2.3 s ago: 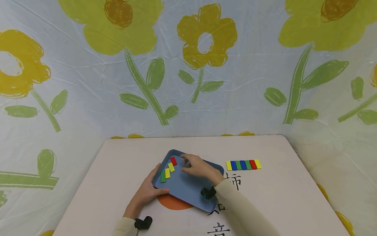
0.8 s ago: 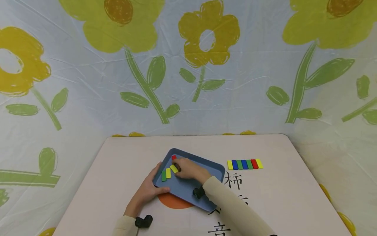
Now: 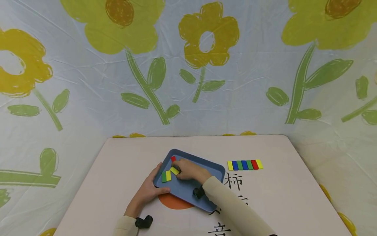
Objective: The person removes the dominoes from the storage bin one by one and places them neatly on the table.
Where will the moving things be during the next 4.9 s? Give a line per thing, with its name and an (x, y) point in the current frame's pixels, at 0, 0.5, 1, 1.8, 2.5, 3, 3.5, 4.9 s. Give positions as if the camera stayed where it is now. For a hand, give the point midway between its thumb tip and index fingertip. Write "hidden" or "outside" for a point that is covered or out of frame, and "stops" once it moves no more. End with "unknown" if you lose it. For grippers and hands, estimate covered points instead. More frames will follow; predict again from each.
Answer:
yellow domino: (174, 170) (177, 169) (189, 160) (222, 151) (245, 157) (259, 161) (265, 164) (263, 164)
right hand: (173, 172) (177, 171) (189, 161) (222, 153) (245, 159) (261, 163) (267, 166) (267, 165)

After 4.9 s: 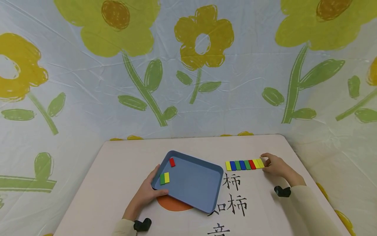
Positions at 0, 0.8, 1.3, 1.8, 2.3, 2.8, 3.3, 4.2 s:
right hand: (264, 165) (225, 154) (193, 163) (173, 174) (168, 178) (167, 177) (167, 179) (166, 182)

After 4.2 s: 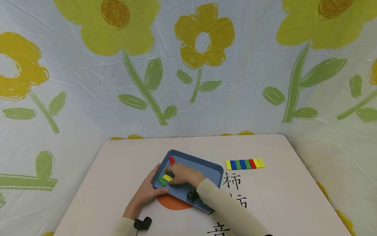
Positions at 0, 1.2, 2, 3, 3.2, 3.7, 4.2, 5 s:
yellow domino: (168, 178) (174, 168) (207, 159) (240, 159) (246, 160) (259, 161) (267, 161) (266, 163)
right hand: (166, 180) (174, 171) (207, 161) (240, 162) (246, 163) (260, 164) (268, 163) (269, 165)

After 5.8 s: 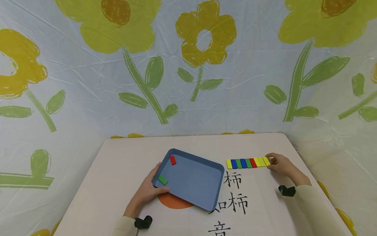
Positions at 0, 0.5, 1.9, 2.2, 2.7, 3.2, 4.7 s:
right hand: (269, 163) (269, 157) (194, 155) (182, 160) (175, 162) (172, 160) (171, 165)

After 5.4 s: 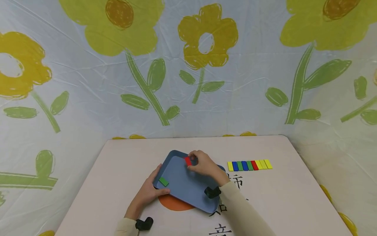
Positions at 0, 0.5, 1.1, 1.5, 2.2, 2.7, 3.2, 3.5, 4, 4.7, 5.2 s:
red domino: (188, 161) (207, 158) (229, 155) (242, 156) (259, 161) (270, 161) (273, 163) stops
right hand: (188, 163) (207, 161) (230, 157) (243, 158) (261, 164) (272, 164) (276, 165) (276, 166) (276, 166) (277, 161) (248, 151)

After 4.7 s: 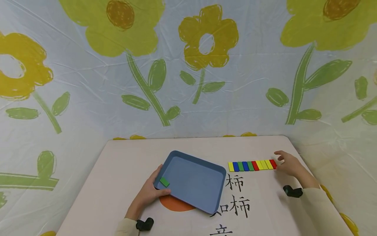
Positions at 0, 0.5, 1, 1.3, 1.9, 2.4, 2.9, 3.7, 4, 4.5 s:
right hand: (278, 161) (249, 152) (221, 154) (204, 160) (181, 171) (170, 178) (165, 181) stops

